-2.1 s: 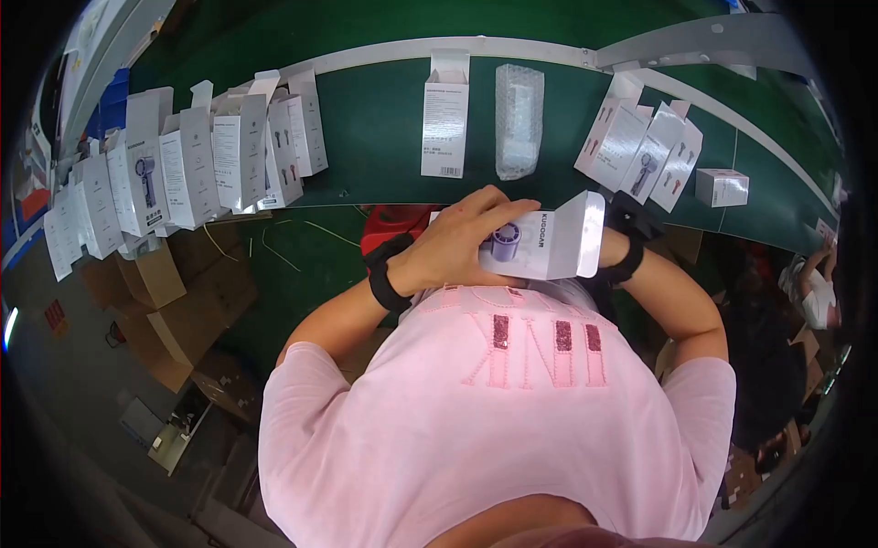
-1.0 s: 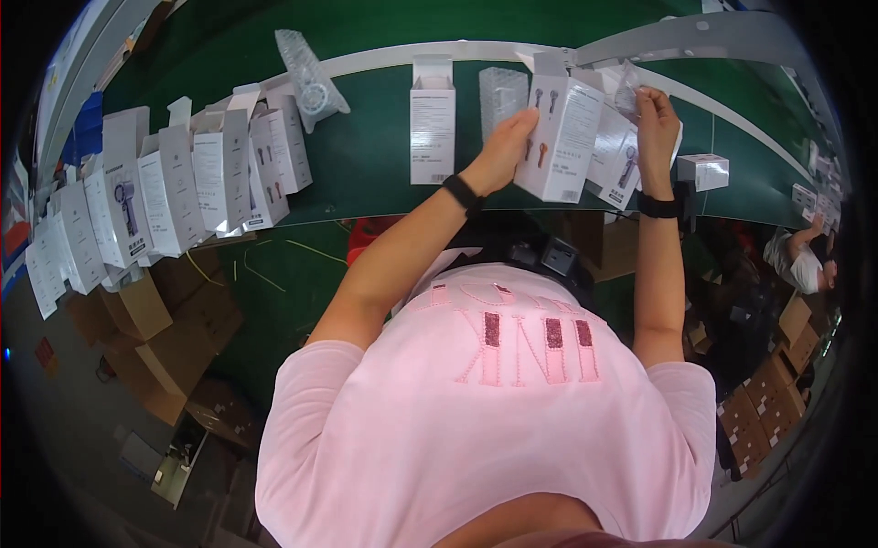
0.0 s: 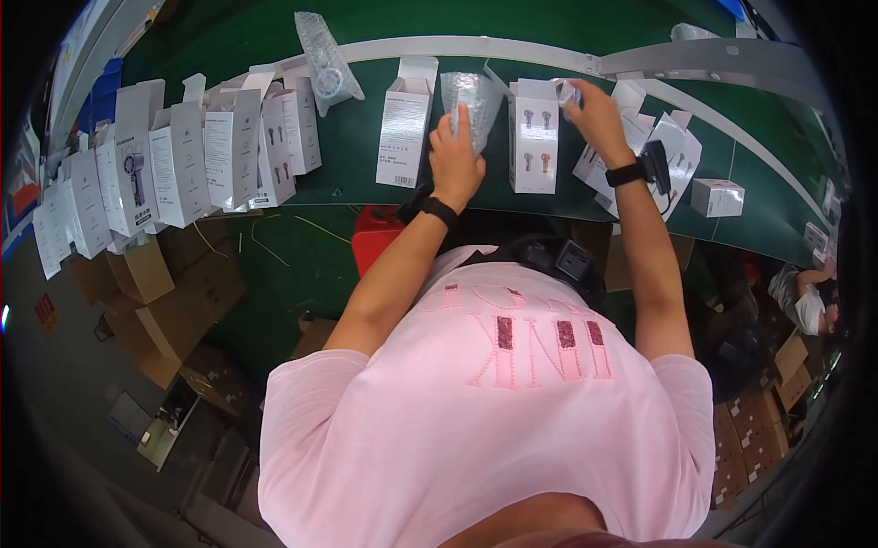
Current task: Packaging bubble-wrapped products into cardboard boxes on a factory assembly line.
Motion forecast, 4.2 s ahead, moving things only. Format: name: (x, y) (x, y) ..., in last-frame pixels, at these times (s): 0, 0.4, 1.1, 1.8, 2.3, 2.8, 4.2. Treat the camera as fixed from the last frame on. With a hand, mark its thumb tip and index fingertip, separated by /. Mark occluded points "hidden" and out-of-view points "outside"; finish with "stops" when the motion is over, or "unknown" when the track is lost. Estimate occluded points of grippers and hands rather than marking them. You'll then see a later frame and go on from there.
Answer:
white product box: (535, 137) (523, 136) (507, 134) (556, 227) (538, 257) (438, 187) (565, 274)
bubble-wrapped handheld fan: (471, 107) (592, 215) (626, 119) (722, 149) (652, 235) (391, 198) hidden
left hand: (477, 161)/(455, 111) (499, 255)/(464, 154) (503, 101)/(449, 104) (563, 169)/(586, 161) (540, 195)/(569, 197) (378, 182)/(392, 150) (569, 209)/(591, 203)
right hand: (573, 99)/(572, 79) (548, 194)/(556, 153) (657, 68)/(649, 58) unknown

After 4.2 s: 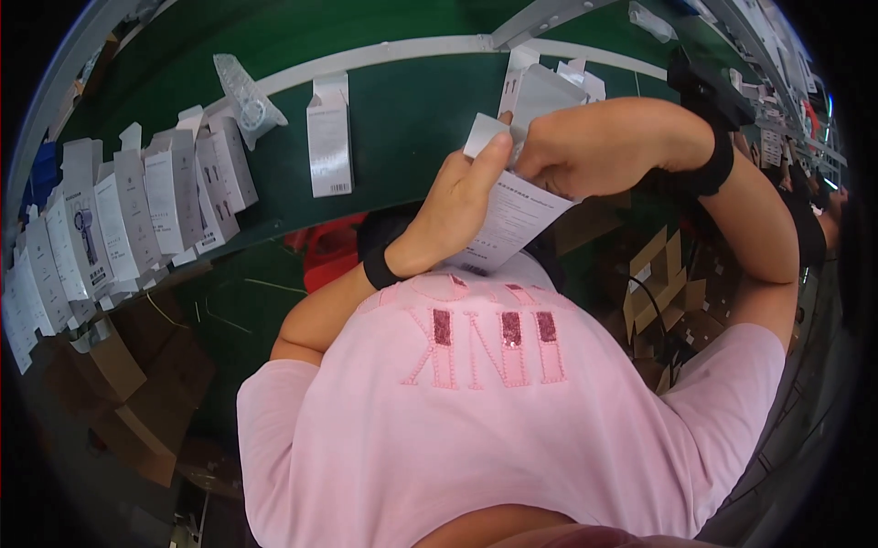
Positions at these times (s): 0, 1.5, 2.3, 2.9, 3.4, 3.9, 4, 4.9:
white product box: (514, 208) (523, 198) (630, 127) (679, 134) (679, 134) (679, 134) (679, 134) hidden
white product box: (521, 85) (521, 85) (521, 85) (521, 85) (521, 85) (498, 109) (500, 112) (512, 150)
bubble-wrapped handheld fan: hidden hidden outside (522, 55) (568, 181) (570, 184) (572, 188) (644, 144)
left hand: (496, 138)/(516, 141) (527, 198)/(499, 122) (425, 6)/outside (512, 139)/(503, 101) (508, 114)/(486, 103) (454, 68)/(464, 72) (455, 63)/(472, 73) (485, 85)/(501, 105)
right hand: (559, 190)/(550, 194) (553, 176)/(530, 151) (648, 133)/(653, 137) (569, 78)/(604, 2) (585, 137)/(570, 127) (581, 148)/(557, 133) (582, 147)/(562, 138) (694, 109)/(686, 93)

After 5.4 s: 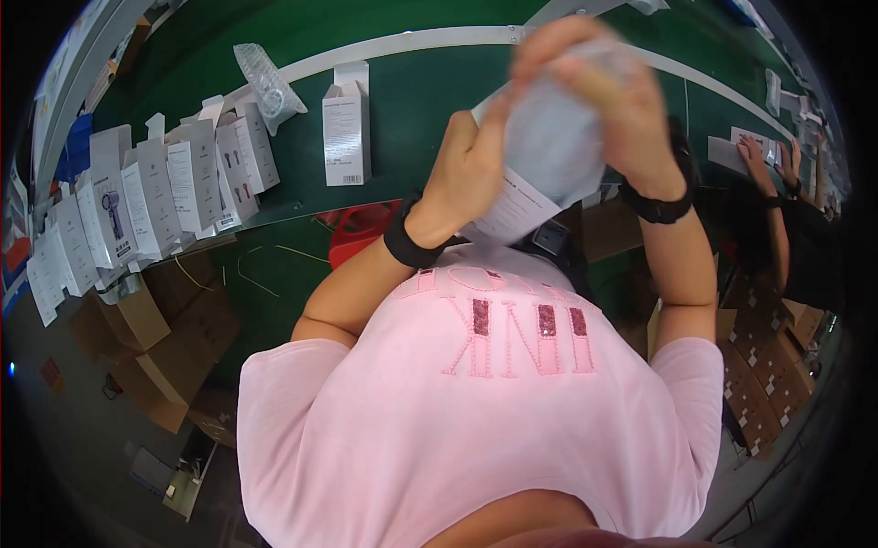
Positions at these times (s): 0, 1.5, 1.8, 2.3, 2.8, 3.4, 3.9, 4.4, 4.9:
white product box: (514, 205) (478, 234) (478, 218) (485, 209) (520, 185) (685, 121) stops
bubble-wrapped handheld fan: (560, 134) hidden (502, 154) hidden hidden hidden hidden hidden hidden
bubble-wrapped handheld fan: (683, 11) (683, 11) (683, 11) (683, 11) (683, 11) outside (469, 49) (392, 90) (368, 78)
left hand: (498, 109)/(518, 108) (455, 118)/(503, 109) (463, 194)/(465, 114) (475, 165)/(484, 114) (503, 137)/(517, 109) outside (464, 15)/(498, 34) (332, 80)/(401, 50) (345, 72)/(405, 44)
right hand: (567, 73)/(532, 65) (538, 218)/(503, 223) (546, 146)/(530, 98) (547, 167)/(516, 135) (526, 178)/(535, 121) (700, 135)/(709, 144) (535, 86)/(527, 36) (372, 135)/(370, 75) (359, 107)/(368, 21)

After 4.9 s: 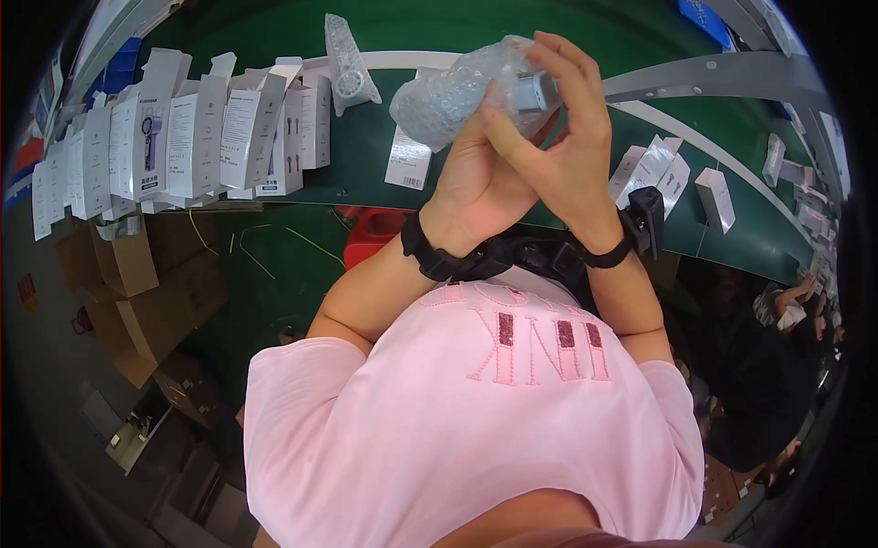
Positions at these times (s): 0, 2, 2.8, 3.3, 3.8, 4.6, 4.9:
white product box: (409, 153) (532, 217) (478, 187) (504, 199) (557, 267) (581, 266) (623, 277)
bubble-wrapped handheld fan: (473, 93) (627, 174) (490, 155) (513, 160) hidden hidden hidden
small bagged cable: hidden hidden (564, 178) (631, 121) hidden hidden hidden
left hand: (487, 86)/(534, 80) (539, 137)/(537, 134) (441, 126)/(462, 112) (466, 113)/(498, 115) (562, 165)/(582, 165) (576, 243)/(584, 188) (607, 255)/(623, 208)
right hand: (487, 123)/(527, 51) (718, 172)/(712, 144) (554, 145)/(545, 127) (633, 107)/(639, 85) (583, 240)/(567, 238) (616, 247)/(610, 218) (633, 278)/(638, 243)

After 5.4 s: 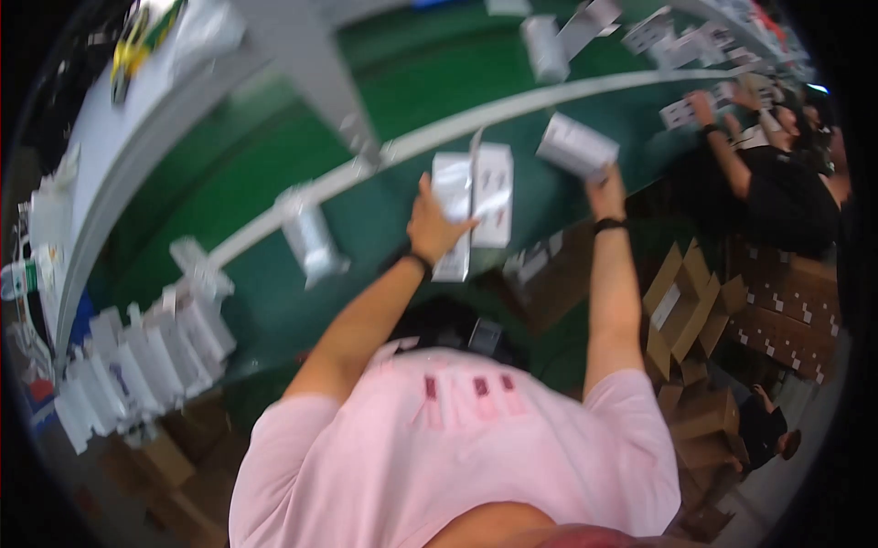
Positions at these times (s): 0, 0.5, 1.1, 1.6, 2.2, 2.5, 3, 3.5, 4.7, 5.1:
white product box: (578, 147) (559, 142) (516, 155) (516, 155) (516, 155) hidden hidden hidden hidden hidden
white product box: (451, 216) (392, 225) (302, 358) (245, 320) (245, 320) (245, 320) (245, 320) (295, 355) (264, 361) (302, 402)
bubble-wrapped handheld fan: (310, 236) (310, 236) (310, 236) (314, 235) (292, 289) (289, 305) (347, 241) (203, 309) (276, 285) (301, 302)
small bagged cable: hidden hidden (373, 233) (316, 268) (316, 268) hidden hidden hidden (206, 286) (282, 363)
left hand: (463, 223)/(406, 182) (381, 200)/(410, 201) (264, 337)/(297, 311) (301, 284)/(249, 279) (311, 339)/(256, 288) (303, 379)/(255, 310) (282, 275)/(237, 270) (275, 312)/(293, 286) (212, 302)/(254, 264) (263, 321)/(322, 309)
right hand: (590, 154)/(584, 156) (550, 162)/(570, 149) (400, 225)/(401, 199) (291, 196)/(288, 171) (288, 270)/(262, 261) (277, 324)/(238, 323) (341, 188)/(342, 173) (210, 166)/(188, 198) (237, 211)/(234, 177) (303, 356)/(310, 347)

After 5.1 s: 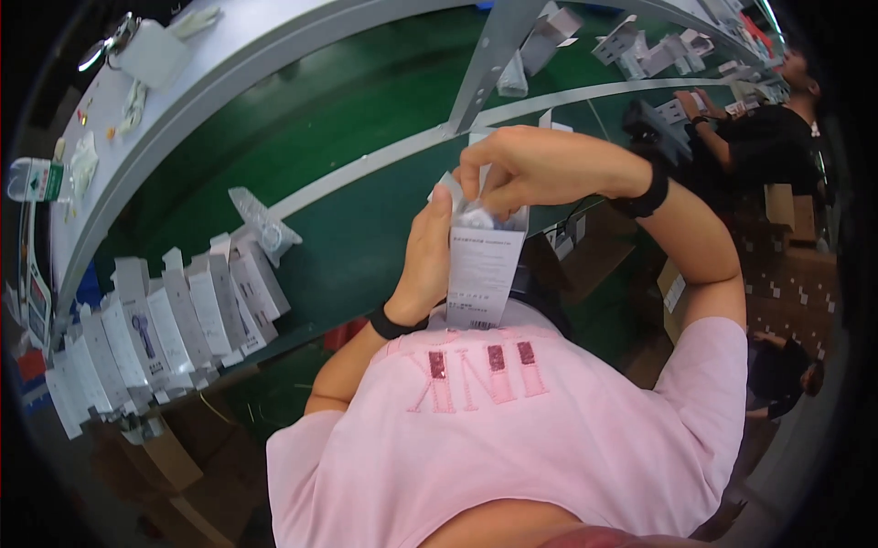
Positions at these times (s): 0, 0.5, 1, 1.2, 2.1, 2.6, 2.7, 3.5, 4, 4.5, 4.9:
white product box: (484, 263) (501, 252) (522, 245) (530, 232) (619, 134) (619, 134) (619, 134) (619, 134) (619, 134) (619, 134) hidden
white product box: (549, 38) (549, 38) (549, 38) (549, 38) (549, 38) (595, 92) (578, 117) (432, 218) (414, 206) hidden hidden
bubble-wrapped handheld fan: (453, 189) (501, 206) hidden hidden hidden hidden hidden hidden hidden hidden hidden
bubble-wrapped handheld fan: (513, 75) (513, 75) (513, 75) (513, 75) (513, 75) (513, 75) (505, 73) (469, 62) (515, 144) (347, 236) (351, 249)
small bagged cable: hidden hidden hidden hidden hidden hidden hidden (399, 117) (399, 117) (372, 125) (400, 114)
left hand: (439, 189)/(486, 196) (496, 239)/(467, 181) (521, 234)/(493, 193) (529, 221)/(506, 183) (459, 148)/(434, 136) (550, 182)/(510, 104) (556, 196)/(523, 121) (432, 230)/(398, 206) (507, 203)/(482, 151) (365, 282)/(319, 257) (350, 289)/(299, 257)
right hand: (491, 216)/(492, 213) (552, 159)/(540, 116) (548, 216)/(526, 199) (551, 212)/(529, 194) (546, 68)/(557, 45) (602, 148)/(600, 139) (594, 174)/(590, 158) (486, 75)/(492, 70) (555, 113)/(532, 101) (376, 135)/(372, 134) (396, 63)/(376, 89)

